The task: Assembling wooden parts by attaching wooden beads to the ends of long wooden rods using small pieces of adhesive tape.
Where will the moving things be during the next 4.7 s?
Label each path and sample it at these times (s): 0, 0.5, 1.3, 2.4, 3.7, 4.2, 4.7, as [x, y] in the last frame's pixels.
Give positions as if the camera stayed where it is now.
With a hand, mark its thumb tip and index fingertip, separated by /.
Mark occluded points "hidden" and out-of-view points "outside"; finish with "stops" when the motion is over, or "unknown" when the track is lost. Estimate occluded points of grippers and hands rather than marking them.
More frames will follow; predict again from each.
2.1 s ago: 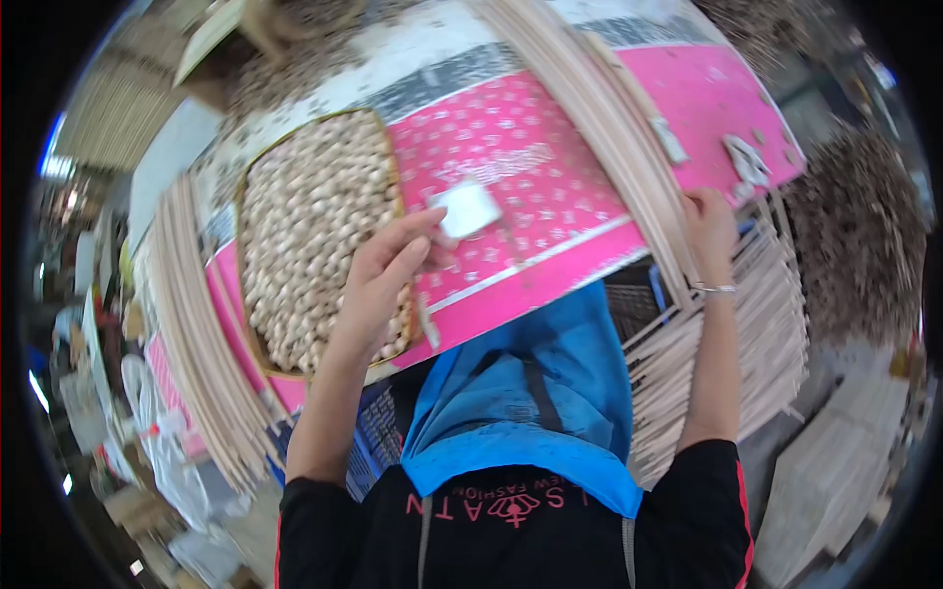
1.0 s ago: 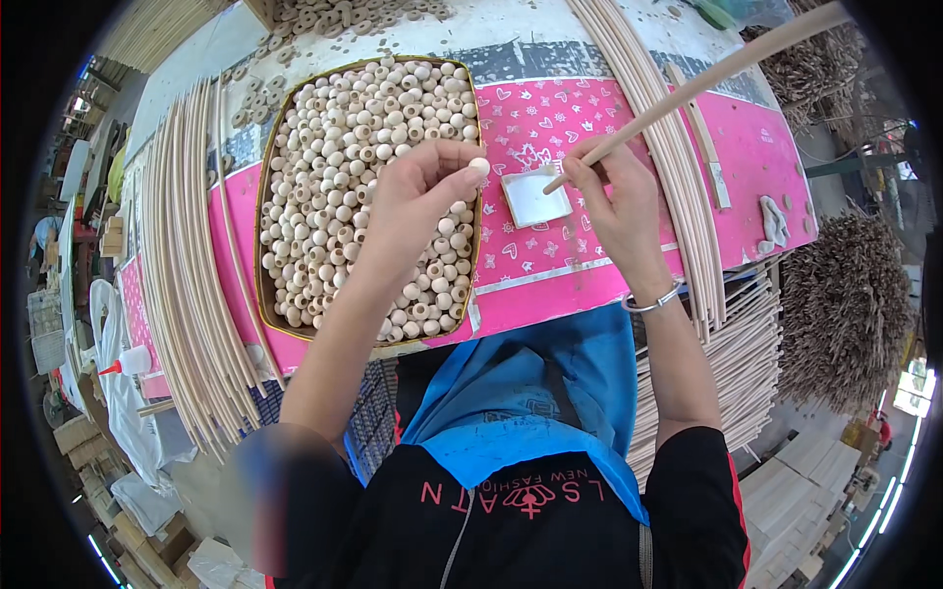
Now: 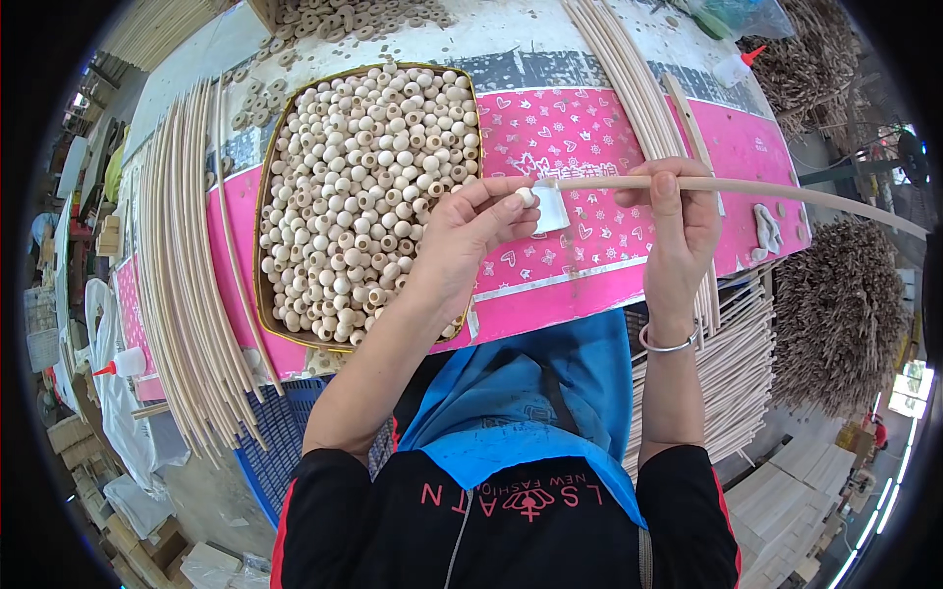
long wooden rod: [744, 186] [734, 196] [721, 259] [755, 319] hidden hidden hidden
long wooden rod: hidden hidden hidden hidden [744, 153] [677, 93] [733, 162]
round wooden bead: [526, 197] [531, 206] [532, 201] [826, 237] hidden hidden hidden
round wooden bead: hidden hidden hidden hidden hidden [470, 197] [499, 200]
left hand: [518, 196]/[529, 189] [521, 202]/[536, 196] [534, 210]/[546, 188] [663, 173]/[650, 131] [451, 173]/[452, 162] [469, 203]/[465, 192] [497, 208]/[502, 196]
right hand: [662, 174]/[653, 167] [644, 186]/[627, 183] [640, 224]/[624, 216] [694, 381]/[685, 374] [657, 197]/[655, 196] [560, 169]/[566, 163] [629, 167]/[625, 165]

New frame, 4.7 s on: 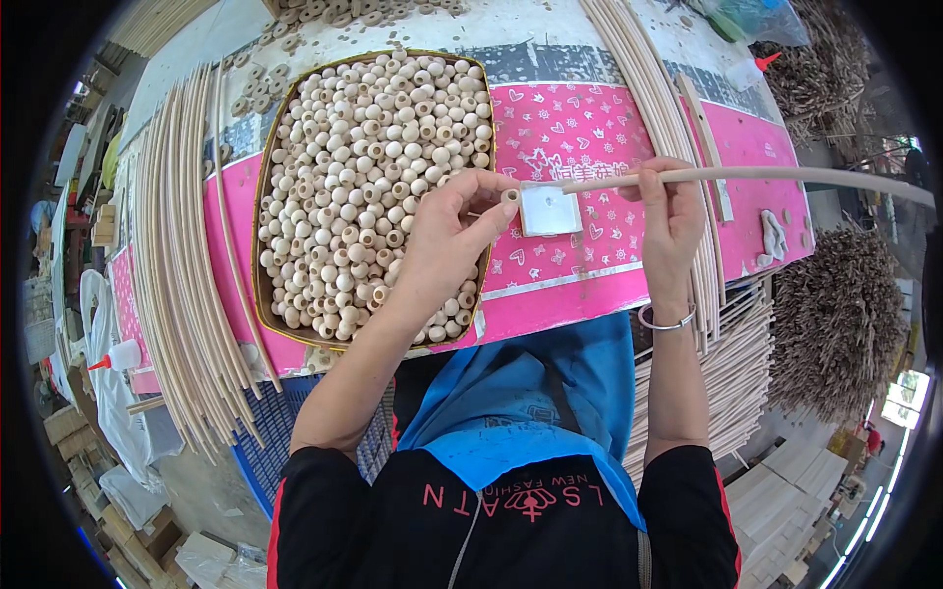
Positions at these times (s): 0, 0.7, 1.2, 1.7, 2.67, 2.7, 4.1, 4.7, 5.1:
long wooden rod: [751, 172] [757, 216] [749, 236] [753, 277] [621, 306] [621, 306] hidden hidden hidden
long wooden rod: hidden hidden hidden hidden hidden hidden hidden [761, 173] [692, 98]
round wooden bead: [511, 197] [561, 204] [558, 210] [544, 178] [511, 106] [513, 106] hidden hidden hidden
left hand: [510, 206]/[515, 193] [561, 217]/[564, 199] [558, 220]/[559, 206] [553, 229]/[567, 205] [492, 105]/[503, 85] [499, 104]/[510, 88] [531, 251]/[550, 231] [445, 159]/[432, 150] [472, 197]/[477, 188]
right hand: [647, 170]/[641, 167] [711, 201]/[692, 198] [693, 218]/[683, 210] [689, 255]/[680, 243] [648, 388]/[656, 369] [645, 388]/[651, 373] [713, 247]/[718, 245] [648, 177]/[644, 173] [570, 179]/[574, 177]

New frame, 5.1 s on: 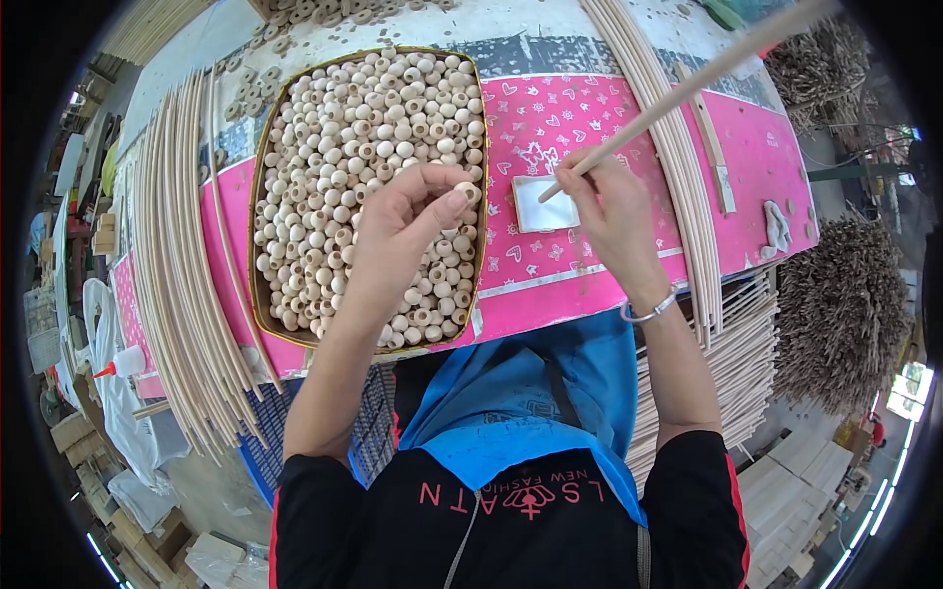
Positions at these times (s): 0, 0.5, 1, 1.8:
long wooden rod: [690, 87] [751, 152] [773, 204] [750, 259]
round wooden bead: [467, 193] [507, 199] [551, 200] [549, 218]
left hand: [464, 195]/[469, 185] [504, 205]/[509, 186] [547, 206]/[550, 192] [543, 216]/[544, 208]
right hand: [565, 173]/[569, 171] [631, 162]/[623, 162] [691, 188]/[671, 180] [661, 241]/[646, 230]

